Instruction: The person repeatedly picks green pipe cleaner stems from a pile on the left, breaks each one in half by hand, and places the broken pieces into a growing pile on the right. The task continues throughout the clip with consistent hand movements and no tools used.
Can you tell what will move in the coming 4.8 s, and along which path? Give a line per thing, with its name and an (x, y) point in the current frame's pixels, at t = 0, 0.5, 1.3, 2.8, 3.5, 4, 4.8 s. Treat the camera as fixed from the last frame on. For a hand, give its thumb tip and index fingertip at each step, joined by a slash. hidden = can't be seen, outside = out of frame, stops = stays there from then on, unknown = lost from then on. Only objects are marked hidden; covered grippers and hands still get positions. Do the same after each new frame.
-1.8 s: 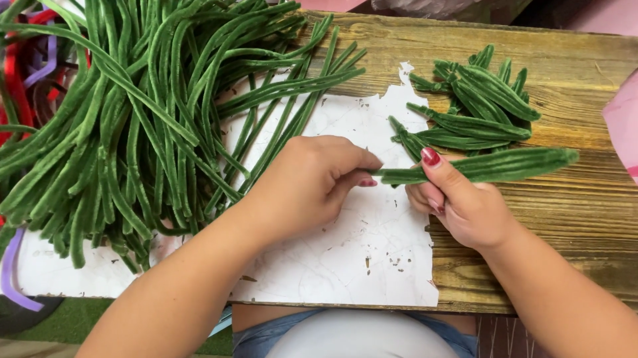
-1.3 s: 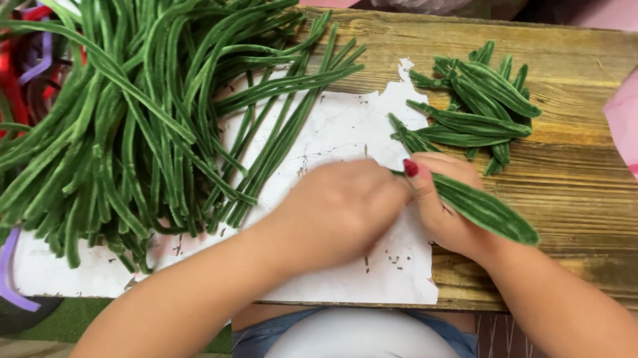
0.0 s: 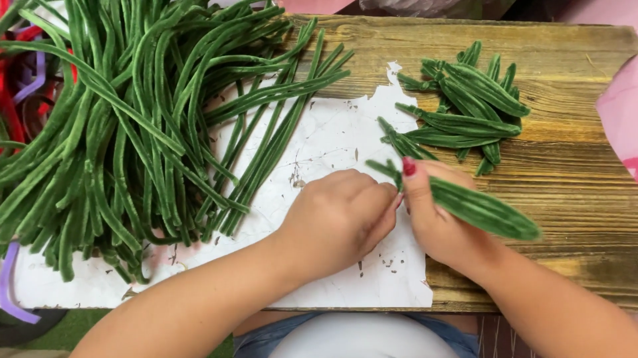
folded green pipe cleaner leaf: (464, 202) (467, 165) (480, 271) (467, 125) stops
pair of green pipe cleaners: hidden hidden hidden (300, 112) (385, 171) (397, 135) (465, 196)
single straight green pipe cleaner: hidden hidden hidden (308, 117) (353, 132) (319, 159) (319, 159)
left hand: (395, 201)/(389, 200) (385, 181)/(397, 178) (403, 247)/(398, 260) (301, 152)/(278, 146) (359, 161)/(361, 171) (362, 139)/(365, 140) (372, 169)/(365, 172)
right hand: (406, 162)/(409, 212) (410, 161)/(427, 213) (419, 262)/(411, 238) (442, 135)/(405, 170) (402, 160)/(390, 163) (408, 160)/(426, 149) (466, 218)/(461, 200)

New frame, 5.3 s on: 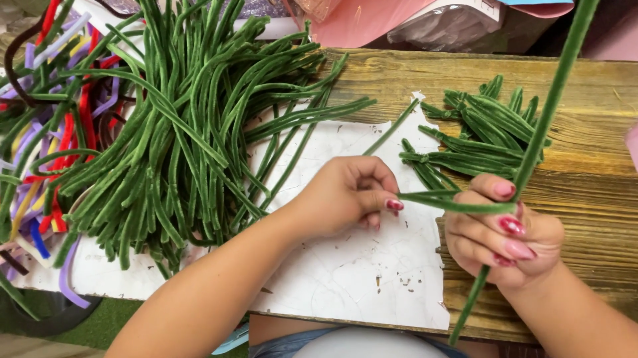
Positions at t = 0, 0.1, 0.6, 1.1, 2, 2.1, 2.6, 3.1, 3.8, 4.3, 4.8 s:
pair of green pipe cleaners: (498, 208) (490, 200) (441, 195) (401, 213) (416, 228) (413, 230) (403, 214) (411, 217) (410, 214) (418, 215) (425, 222)
left hand: (398, 199)/(392, 196) (392, 194)/(388, 192) (339, 148)/(336, 158) (331, 135)/(324, 140) (389, 219)/(406, 218) (391, 220)/(400, 218) (389, 202)/(386, 223) (401, 205)/(414, 208) (411, 202)/(379, 232) (404, 206)/(406, 198) (411, 232)/(423, 216)
right hand: (512, 226)/(508, 197) (497, 214)/(496, 189) (457, 196)/(453, 201) (411, 219)/(407, 235) (422, 236)/(409, 245) (417, 235)/(410, 245) (409, 217)/(397, 223) (417, 226)/(406, 238) (421, 231)/(414, 224) (424, 212)/(416, 213) (407, 237)/(400, 235)

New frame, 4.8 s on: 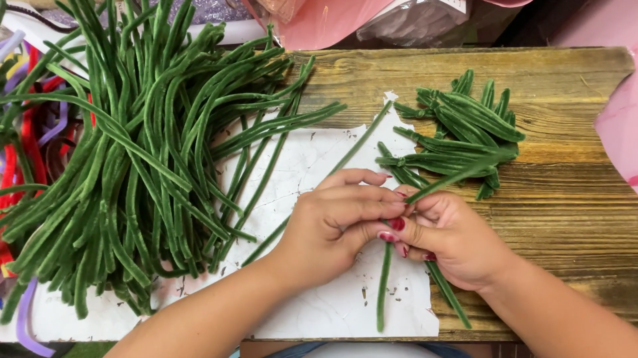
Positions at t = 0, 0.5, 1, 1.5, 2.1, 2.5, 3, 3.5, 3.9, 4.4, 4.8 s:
pair of green pipe cleaners: (404, 214) (402, 236) (395, 232) (410, 246) (404, 207) (401, 209) (419, 214) (450, 215) (464, 207) (475, 196) (491, 199)
left hand: (389, 226)/(400, 209) (384, 222)/(388, 220) (395, 201)/(390, 197) (408, 234)/(409, 242) (388, 224)/(380, 255) (385, 229)/(377, 259) (374, 241)/(365, 272) (371, 211)/(369, 227) (377, 205)/(382, 208) (357, 208)/(377, 203) (378, 222)/(381, 234)
right hand: (389, 230)/(381, 229) (404, 217)/(379, 205) (398, 201)/(397, 191) (398, 203)/(392, 202) (430, 182)/(439, 183) (414, 191)/(419, 241) (378, 208)/(396, 263) (384, 194)/(398, 248) (408, 192)/(413, 241) (416, 186)/(433, 234) (443, 189)/(447, 246)

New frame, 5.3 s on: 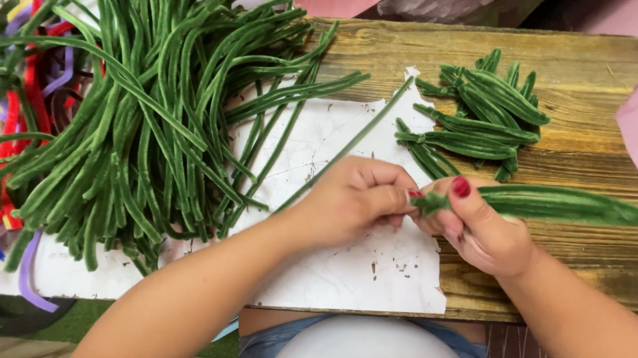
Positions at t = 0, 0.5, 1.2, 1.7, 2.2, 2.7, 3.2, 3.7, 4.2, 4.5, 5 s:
pair of green pipe cleaners: (528, 202) (491, 200) (494, 207) (522, 284) (500, 155) (489, 132) stops
single straight green pipe cleaner: (339, 156) (339, 156) (339, 156) (339, 156) (339, 156) (339, 156) (339, 156) (339, 156) (286, 160) hidden hidden
pair of green pipe cleaners: hidden hidden hidden hidden (293, 100) (325, 94) (413, 178) (420, 177) (487, 122) (457, 138) (410, 179)
long bent green pipe cleaner: hidden hidden hidden hidden hidden (335, 92) (421, 181) (426, 173) (486, 119) (440, 141) (382, 190)
large pile of green pipe cleaners: (146, 119) (146, 119) (146, 119) (146, 119) (146, 119) (146, 119) (146, 119) (146, 119) (143, 108) (121, 107) (138, 112)
left hand: (411, 198)/(418, 211) (397, 201)/(392, 200) (391, 208)/(398, 206) (414, 260)/(413, 264) (377, 174)/(366, 162) (289, 107)/(300, 106) (382, 169)/(406, 170) (378, 174)/(388, 167) (284, 137)/(287, 132) (276, 151)/(241, 143) (349, 188)/(350, 191)
right hand: (457, 184)/(451, 231) (414, 189)/(436, 233) (422, 179)/(434, 232) (445, 250)/(451, 246) (447, 146)/(456, 205) (398, 203)/(375, 197) (383, 195)/(381, 147) (404, 177)/(397, 161) (523, 101)/(500, 106) (491, 120)/(466, 117) (441, 153)/(413, 153)

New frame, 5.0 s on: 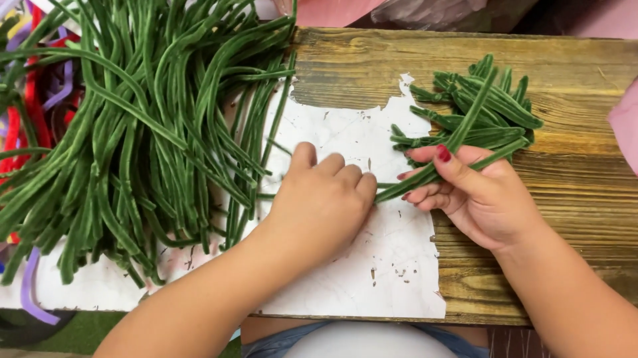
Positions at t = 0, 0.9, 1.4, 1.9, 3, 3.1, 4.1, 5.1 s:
pair of green pipe cleaners: (409, 184) (425, 179) (407, 184) (414, 169) (430, 155) (429, 162) (389, 197) (408, 237)
long bent green pipe cleaner: (381, 196) (185, 158) (164, 130) stops
left hand: (349, 194)/(350, 197) (339, 132)/(303, 79) (393, 199)/(390, 221) (382, 191)/(364, 202) (343, 153)/(365, 130) (355, 171)/(371, 165) (316, 123)/(307, 131) (383, 223)/(393, 224)
right hand: (439, 157)/(412, 157) (442, 152)/(416, 161) (409, 182)/(400, 180) (422, 184)/(447, 174) (445, 212)/(407, 142) (442, 203)/(405, 154) (407, 209)/(385, 214) (421, 239)/(412, 261)

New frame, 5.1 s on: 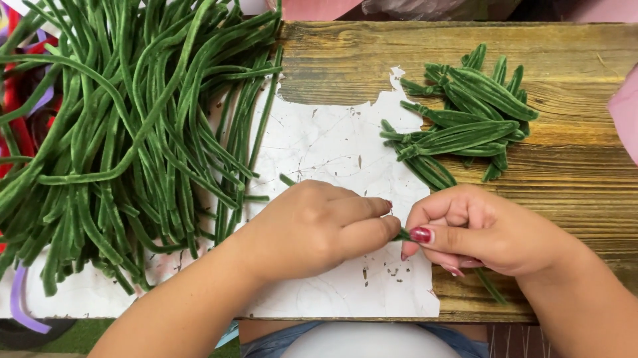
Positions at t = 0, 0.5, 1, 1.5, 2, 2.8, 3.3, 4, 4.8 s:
pair of green pipe cleaners: (404, 235) (394, 215) (387, 210) (401, 213) (409, 191) (397, 243) (407, 208) (400, 196) (401, 208)
left hand: (378, 220)/(388, 222) (386, 202)/(369, 213) (387, 189)/(371, 222) (395, 219)/(370, 222) (387, 191)/(385, 170) (394, 204)/(399, 211) (407, 200)/(392, 232) (386, 200)/(354, 227) (406, 221)/(397, 252)
right hand: (417, 236)/(409, 257) (407, 220)/(403, 235) (403, 219)/(393, 220) (401, 226)/(414, 245) (415, 195)/(410, 192) (426, 220)/(395, 210) (417, 180)/(418, 177) (407, 191)/(420, 206) (403, 183)/(399, 198)

